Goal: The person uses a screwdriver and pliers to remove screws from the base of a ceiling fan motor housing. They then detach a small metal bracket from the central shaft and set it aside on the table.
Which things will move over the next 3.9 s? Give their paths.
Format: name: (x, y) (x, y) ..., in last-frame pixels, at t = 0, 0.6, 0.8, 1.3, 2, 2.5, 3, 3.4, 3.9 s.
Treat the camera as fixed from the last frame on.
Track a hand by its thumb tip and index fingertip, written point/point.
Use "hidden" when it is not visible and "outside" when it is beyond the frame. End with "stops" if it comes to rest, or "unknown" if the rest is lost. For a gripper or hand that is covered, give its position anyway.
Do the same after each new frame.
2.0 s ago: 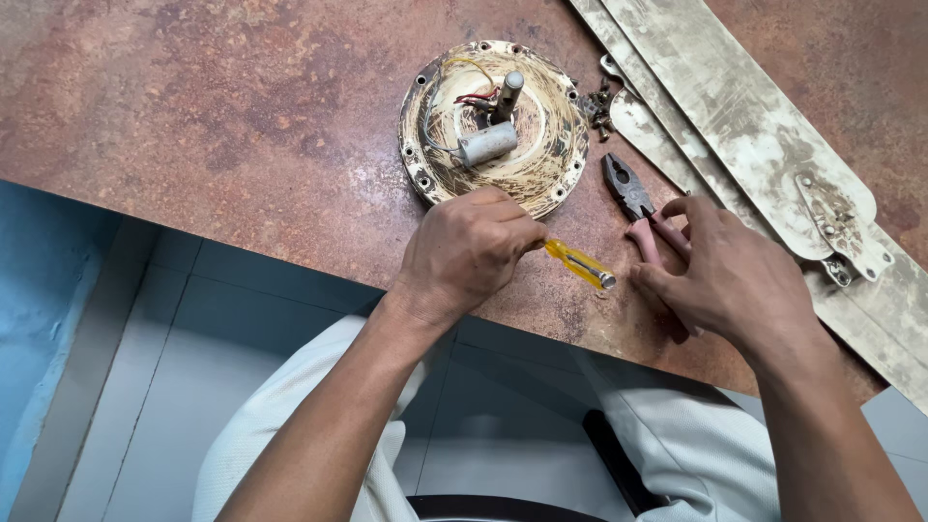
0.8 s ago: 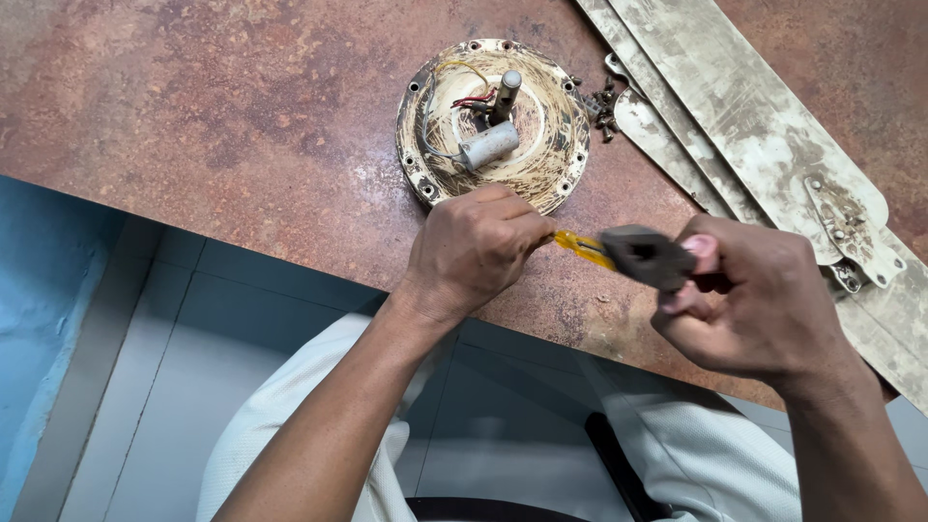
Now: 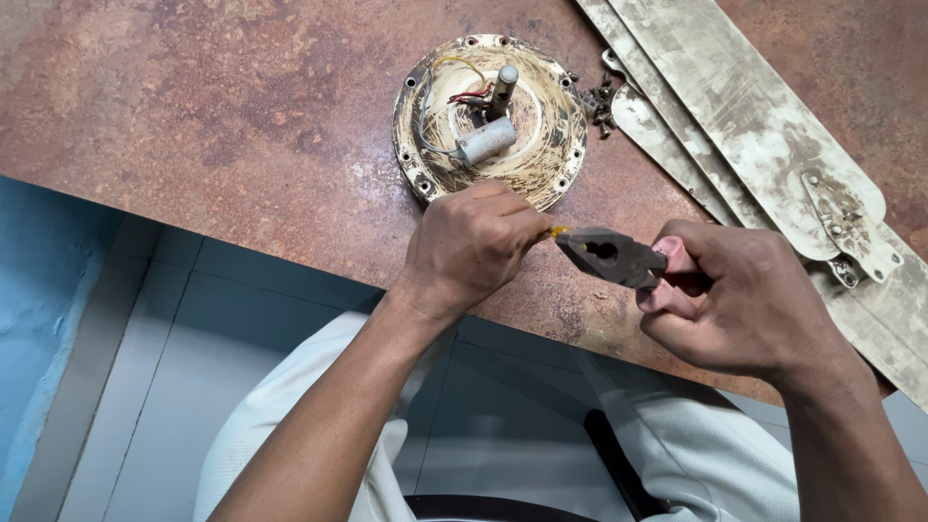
pink-handled pliers: (652, 270) (679, 270) (667, 266) (672, 264) (688, 243) (734, 176) (696, 204) (660, 248) (651, 256)
right hand: (660, 300)/(674, 300) (667, 295)/(695, 300) (665, 294)/(691, 299) (661, 292)/(693, 300) (648, 303)/(689, 303) (719, 249)/(690, 205) (697, 234)/(743, 196) (664, 279)/(667, 238) (656, 288)/(659, 257)

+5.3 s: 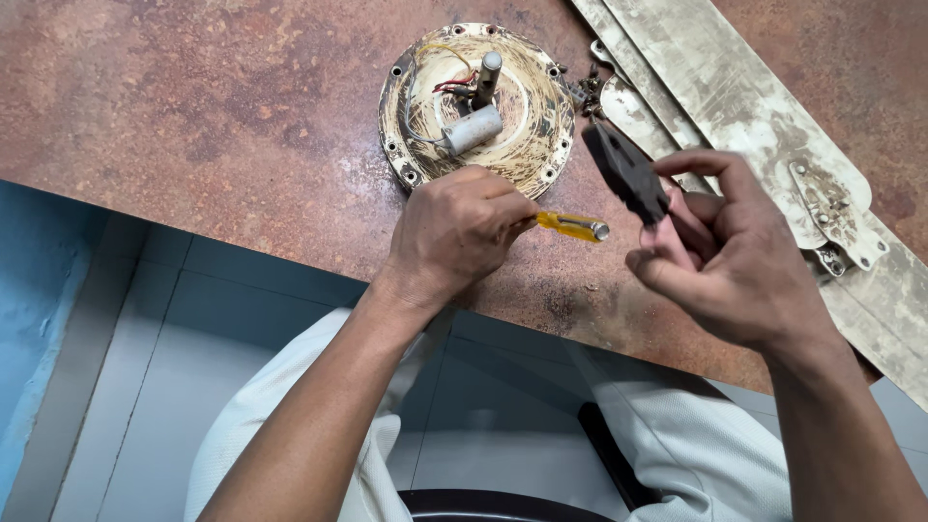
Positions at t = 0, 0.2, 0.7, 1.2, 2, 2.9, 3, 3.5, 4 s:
pink-handled pliers: (655, 213) (657, 210) (640, 236) (641, 238) (608, 233) stops
yellow screwdriver: (548, 219) (548, 221) (547, 220) (548, 221) (549, 225) (544, 197) (552, 198) (609, 201) (594, 187)
left hand: (537, 207)/(523, 212) (536, 204)/(528, 212) (537, 213)/(527, 213) (535, 205)/(525, 214) (522, 219)/(522, 198) (474, 196)/(469, 208) (489, 207)/(471, 206) (518, 225)/(467, 209) (511, 189)/(499, 196)
right hand: (643, 255)/(662, 178) (646, 252)/(682, 200) (643, 269)/(663, 233) (631, 280)/(661, 234) (567, 260)/(564, 221) (565, 173)/(574, 157) (558, 186)/(573, 177) (650, 171)/(657, 172) (621, 192)/(646, 173)

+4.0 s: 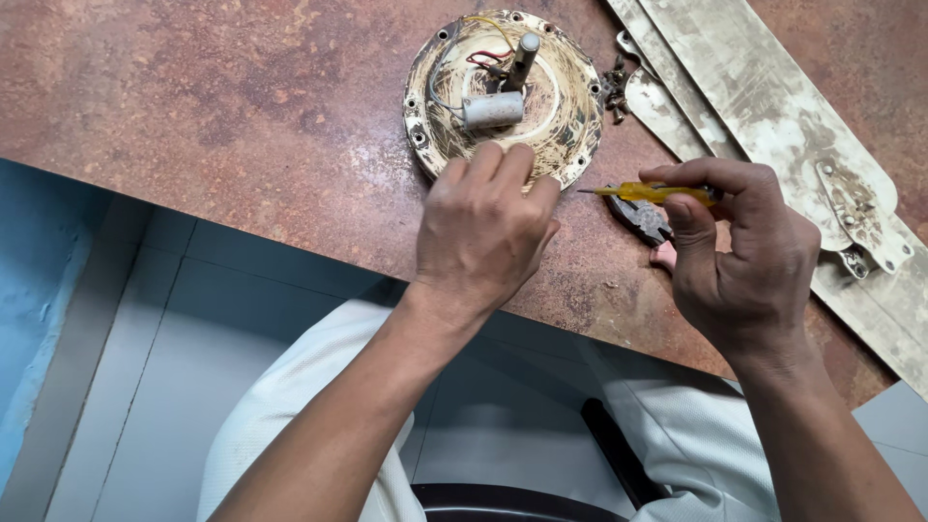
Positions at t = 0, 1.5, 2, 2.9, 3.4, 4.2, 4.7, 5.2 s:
pink-handled pliers: (663, 236) (663, 236) (663, 236) (663, 236) (722, 229) (707, 256) (793, 207) (773, 191)
yellow screwdriver: (635, 190) (591, 197) (571, 211) (572, 225) (571, 220) stops
left hand: (537, 190)/(525, 196) (536, 227)/(501, 203) (558, 219)/(558, 186) (557, 195)/(549, 218) (564, 208)/(561, 211) (558, 203)/(562, 207) (555, 202)/(557, 209) (550, 194)/(551, 212)
right hand: (666, 197)/(691, 178) (606, 185)/(613, 181) (578, 225)/(590, 209) (663, 284)/(690, 235) (688, 247)/(714, 231) (676, 271)/(693, 251) (743, 248)/(746, 173) (727, 247)/(695, 177)

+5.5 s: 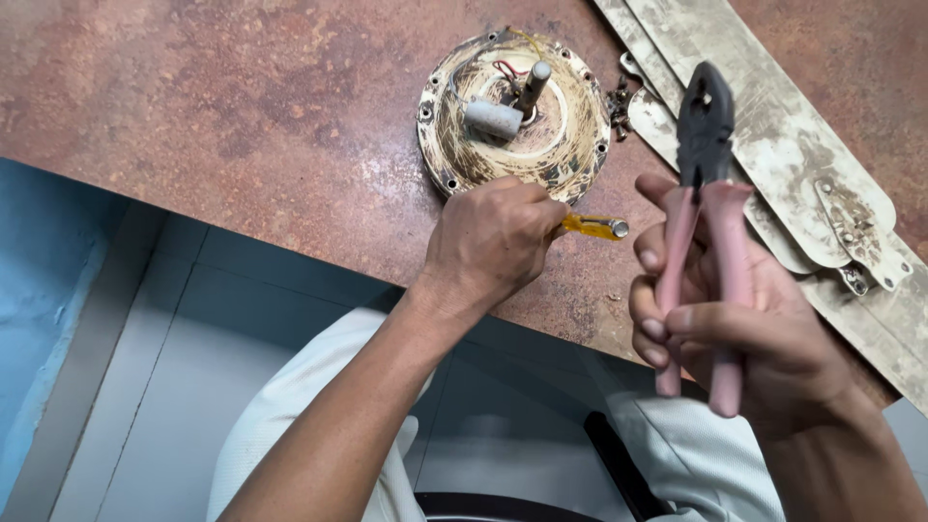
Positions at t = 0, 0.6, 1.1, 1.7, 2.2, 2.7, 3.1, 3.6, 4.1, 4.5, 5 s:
pink-handled pliers: (703, 188) (700, 222) (670, 237) (663, 231) (663, 235) (665, 227) (705, 207) (692, 216) (694, 219) (689, 224) (665, 226)
right hand: (690, 328)/(655, 191) (671, 288)/(674, 224) (659, 278)/(680, 234) (670, 273)/(679, 229) (670, 272)/(683, 220) (678, 272)/(693, 216) (687, 262)/(713, 227) (685, 264)/(726, 226) (690, 272)/(730, 235) (679, 288)/(723, 262) (628, 241)/(666, 167)

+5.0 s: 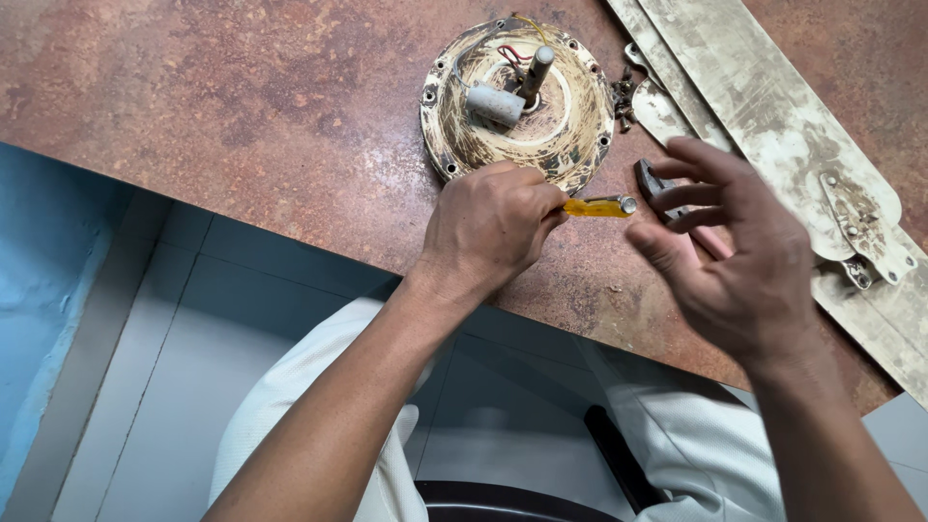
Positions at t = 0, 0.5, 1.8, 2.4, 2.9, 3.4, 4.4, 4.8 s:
yellow screwdriver: (574, 206) (585, 217) (615, 195) (626, 195) (634, 198) (603, 209) (602, 200) (582, 220)
left hand: (566, 207)/(555, 208) (503, 190)/(510, 192) (506, 192)/(501, 202) (540, 196)/(516, 195) (516, 187)/(505, 210) (520, 182)/(518, 203) stops
right hand: (634, 232)/(674, 157) (597, 240)/(601, 205) (644, 194)/(639, 182) (644, 208)/(651, 187) (654, 208)/(661, 186) (619, 222)/(619, 209) (624, 192)/(630, 185) (599, 230)/(598, 220)

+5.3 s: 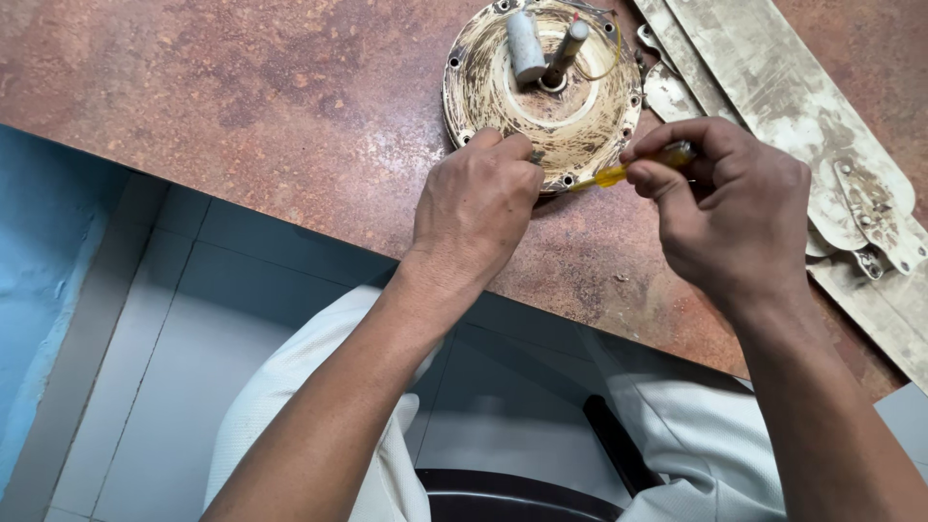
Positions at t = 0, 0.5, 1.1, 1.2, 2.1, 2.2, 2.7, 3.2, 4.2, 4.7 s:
yellow screwdriver: (615, 174) (648, 186) (636, 196) (632, 195) (665, 161) (699, 167) (624, 184) (619, 201) (617, 194) (605, 205)
round ceiling fan motor housing: (542, 94) (541, 93) (540, 94) (540, 95) (538, 93) (540, 93) (546, 111) (529, 118) (524, 108) (524, 110)
left hand: (520, 173)/(517, 185) (519, 173)/(521, 188) (520, 179)/(521, 191) (522, 177)/(520, 191) (521, 183)/(522, 192) (546, 193)/(533, 189) (449, 82)/(387, 80) (406, 84)/(383, 81) (514, 115)/(518, 99) (514, 158)/(547, 143)
right hand: (642, 164)/(644, 154) (677, 187)/(685, 169) (648, 200)/(660, 187) (649, 209)/(657, 196) (714, 136)/(709, 116) (752, 122)/(751, 97) (661, 147)/(659, 125) (653, 164)/(650, 142) (641, 199)/(650, 180) (623, 227)/(626, 202)

